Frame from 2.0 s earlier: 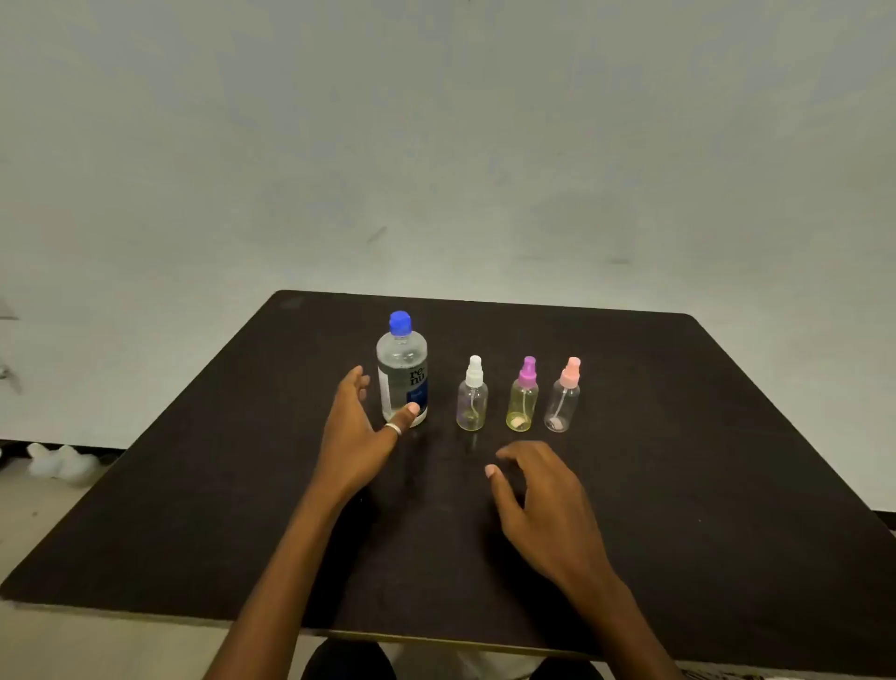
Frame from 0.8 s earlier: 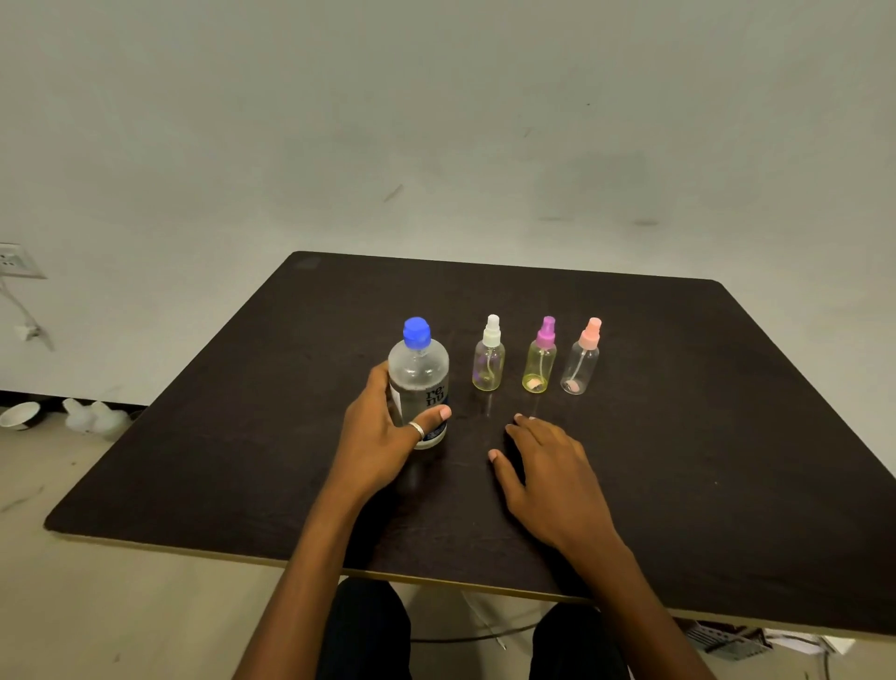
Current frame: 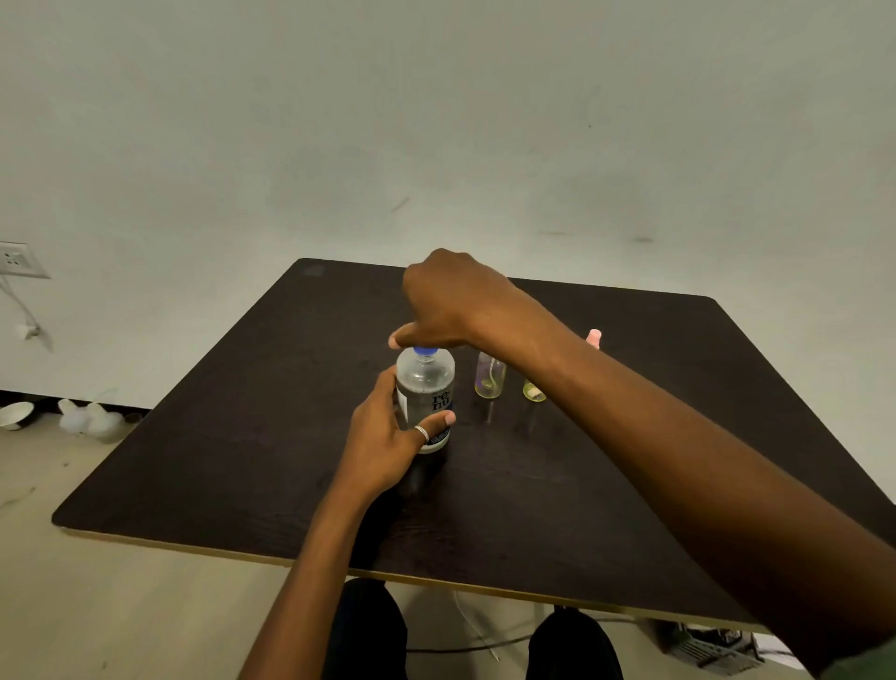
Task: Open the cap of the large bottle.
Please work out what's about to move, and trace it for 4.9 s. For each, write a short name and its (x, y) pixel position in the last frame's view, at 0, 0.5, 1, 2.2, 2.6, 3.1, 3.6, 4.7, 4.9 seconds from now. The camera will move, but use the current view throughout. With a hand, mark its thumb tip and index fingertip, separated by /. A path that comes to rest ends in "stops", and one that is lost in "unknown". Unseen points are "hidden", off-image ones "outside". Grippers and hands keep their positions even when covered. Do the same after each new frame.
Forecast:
right hand: (392, 333)/(433, 315) (425, 355)/(404, 338) (400, 347)/(434, 341) (415, 352)/(417, 340) (396, 338)/(412, 325) (404, 348)/(431, 341) (421, 353)/(407, 341) (425, 345)/(421, 347) (425, 347)/(425, 352)

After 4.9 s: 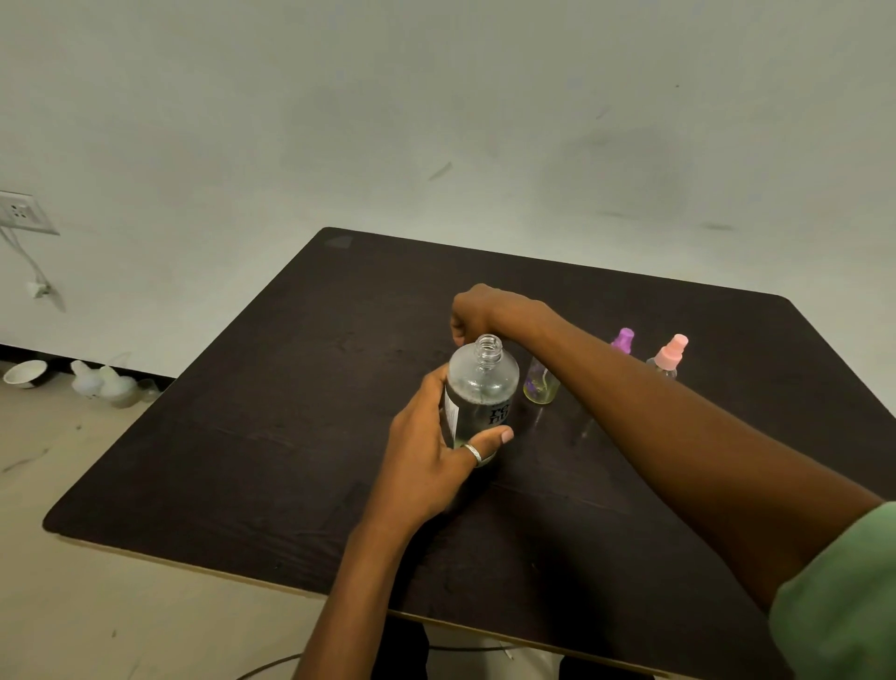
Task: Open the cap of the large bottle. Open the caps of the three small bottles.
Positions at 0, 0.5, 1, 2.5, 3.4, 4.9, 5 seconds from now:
small clear bottle with faint green tint: (542, 381) (542, 381) (542, 381) (566, 464) stops
white spray cap with tube: (560, 344) (560, 344) (560, 344) (612, 441) (636, 448) (650, 453) (651, 454)
left hand: (508, 434)/(469, 361) (509, 436)/(470, 366) (525, 451)/(435, 352) (609, 485)/(574, 430) (609, 487)/(581, 437) stops
right hand: (468, 339)/(468, 345) (480, 330)/(469, 309) (567, 324)/(555, 293) (579, 443)/(579, 431) (569, 436)/(601, 434) (565, 429)/(606, 428) (576, 433)/(595, 430)

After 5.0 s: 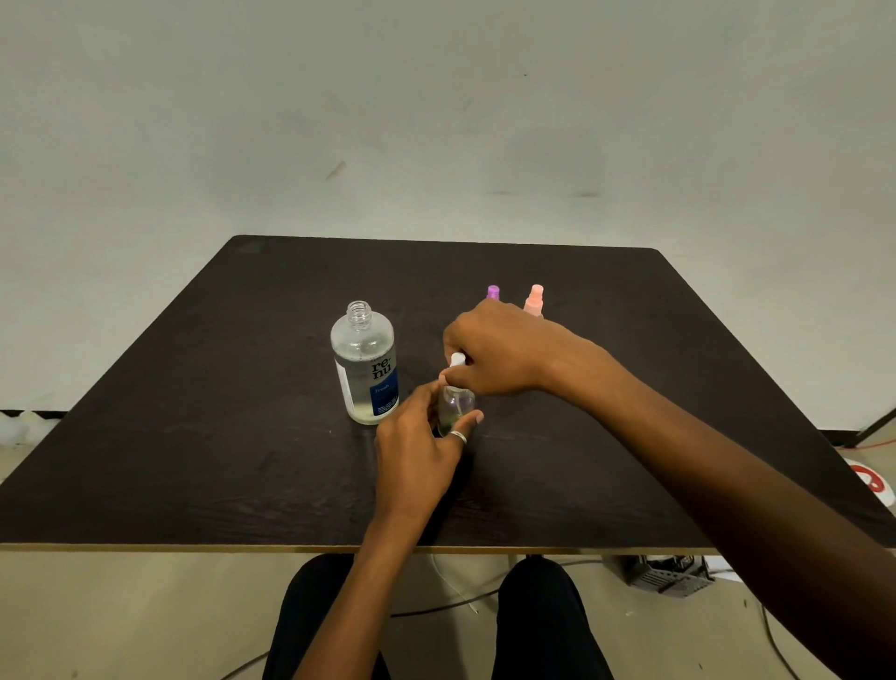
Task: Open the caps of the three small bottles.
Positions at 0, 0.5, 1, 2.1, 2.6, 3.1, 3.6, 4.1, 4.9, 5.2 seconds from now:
white spray cap with tube: (458, 363) (467, 286) (418, 273) (409, 339) stops
small yellow-tinted bottle: hidden (486, 337) (486, 337) (486, 337) (486, 337) (493, 340) (520, 398) stops
purple spray cap with tube: (493, 293) (493, 293) (493, 293) (493, 293) (493, 293) (499, 308) (532, 355) (540, 361) stops
left hand: (479, 414)/(452, 380) (480, 414)/(449, 377) (478, 414)/(450, 378) (479, 415)/(449, 378) (491, 422)/(428, 369) (545, 465)/(512, 422) (552, 438)/(504, 386) (553, 393)/(533, 372) (553, 395)/(531, 373) (553, 394)/(524, 368)
right hand: (442, 372)/(459, 368) (468, 297)/(461, 288) (440, 276)/(435, 279) (452, 292)/(454, 291) (477, 290)/(480, 271) (496, 313)/(488, 311) (520, 370)/(511, 366) (523, 373)/(518, 369) (519, 369)/(525, 357) (533, 373)/(525, 372)

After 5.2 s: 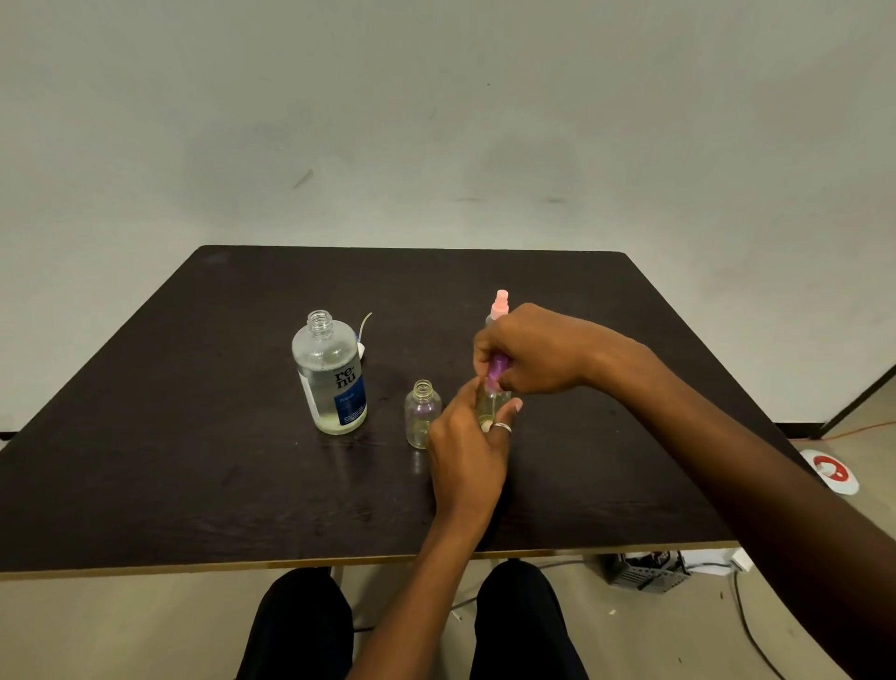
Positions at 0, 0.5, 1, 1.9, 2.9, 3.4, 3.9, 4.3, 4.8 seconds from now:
purple spray cap with tube: (498, 367) (498, 369) (499, 361) (450, 309) (445, 345) stops
small clear bottle with faint pink tint: (486, 342) (486, 342) (486, 342) (486, 342) (486, 342) (486, 342) (486, 342) (501, 341) (564, 393)
pink spray cap with tube: (500, 304) (500, 304) (500, 304) (500, 304) (500, 304) (500, 304) (500, 304) (509, 308) (567, 354)
left hand: (517, 398)/(489, 372) (517, 398)/(494, 375) (515, 398)/(489, 375) (517, 399)/(480, 370) (513, 400)/(481, 372) (518, 401)/(475, 369) (546, 435)/(478, 376) (573, 454)/(539, 407) (609, 428)/(545, 379)
right hand: (495, 378)/(488, 377) (496, 379)/(485, 378) (497, 369)/(491, 369) (449, 314)/(441, 306) (448, 353)/(446, 334) (447, 333)/(441, 300) (482, 291)/(492, 278) (497, 322)/(501, 315) (556, 373)/(555, 363)

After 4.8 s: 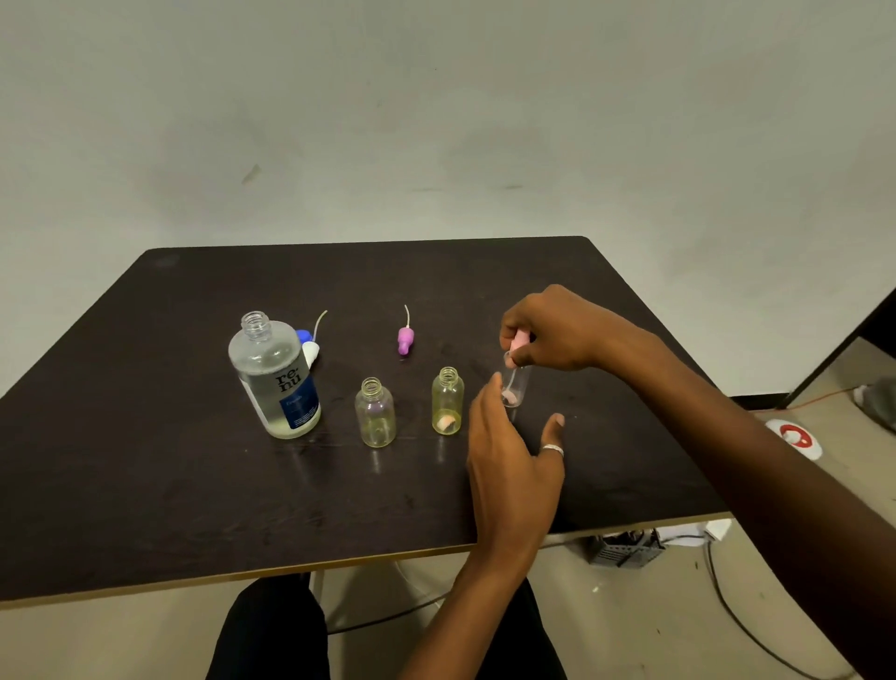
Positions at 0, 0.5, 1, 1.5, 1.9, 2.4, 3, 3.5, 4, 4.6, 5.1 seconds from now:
small clear bottle with faint pink tint: (515, 383) (532, 402) (528, 401) stops
pink spray cap with tube: (519, 342) (539, 358) (537, 362) (537, 362) (537, 356) (539, 353) (556, 326) (528, 291) (487, 321) (483, 329) (486, 330)
left hand: (561, 415)/(497, 369) (547, 400)/(530, 376) (546, 400)/(526, 376) (546, 401)/(526, 377) (545, 400)/(528, 378) (546, 401)/(527, 380) (545, 400)/(519, 371) (545, 400)/(514, 368) (547, 399)/(519, 369) (546, 398)/(518, 369) (553, 402)/(513, 365)
right hand: (510, 362)/(509, 352) (513, 373)/(527, 366) (535, 375)/(521, 371) (531, 381)/(518, 375) (518, 366)/(534, 372) (509, 362)/(554, 367) (555, 338)/(531, 335) (525, 291)/(507, 284) (483, 340)/(478, 318) (482, 350)/(477, 322) (485, 352)/(479, 321)

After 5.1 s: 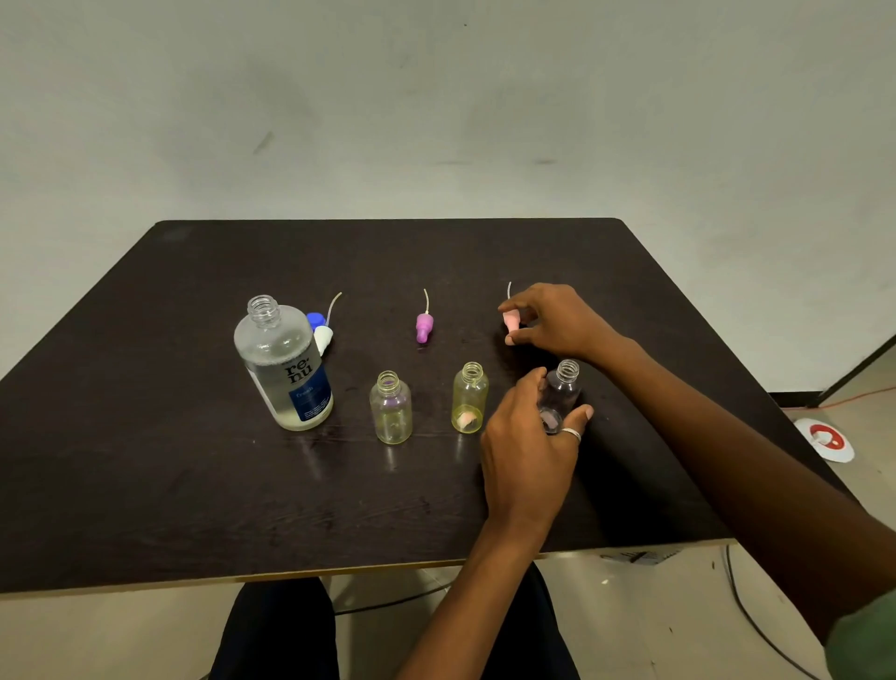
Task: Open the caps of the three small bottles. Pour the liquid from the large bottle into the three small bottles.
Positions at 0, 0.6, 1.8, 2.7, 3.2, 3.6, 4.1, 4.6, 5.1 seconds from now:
large clear bottle with blue label: (286, 366) (286, 366) (286, 366) (287, 365) (288, 366) (304, 357) (352, 355) (375, 372) (378, 372)
small clear bottle with faint green tint: (391, 409) (391, 409) (391, 406) (156, 434) (180, 427) (198, 406) (220, 384) (259, 393) (265, 396)
small clear bottle with faint pink tint: (559, 395) (542, 408) stops
left hand: (587, 404)/(543, 361) (591, 416)/(525, 363) (421, 418)/(379, 380) (194, 441)/(136, 408) (213, 435)/(161, 394) (232, 418)/(176, 370) (259, 397)/(195, 337) (297, 411)/(240, 344) (302, 413)/(243, 346)
right hand: (509, 343)/(503, 309) (518, 334)/(515, 297) (403, 359)/(399, 339) (236, 416)/(312, 322) (231, 405)/(300, 323) (251, 391)/(312, 314) (318, 417)/(347, 315) (353, 423)/(370, 327) (363, 418)/(370, 318)

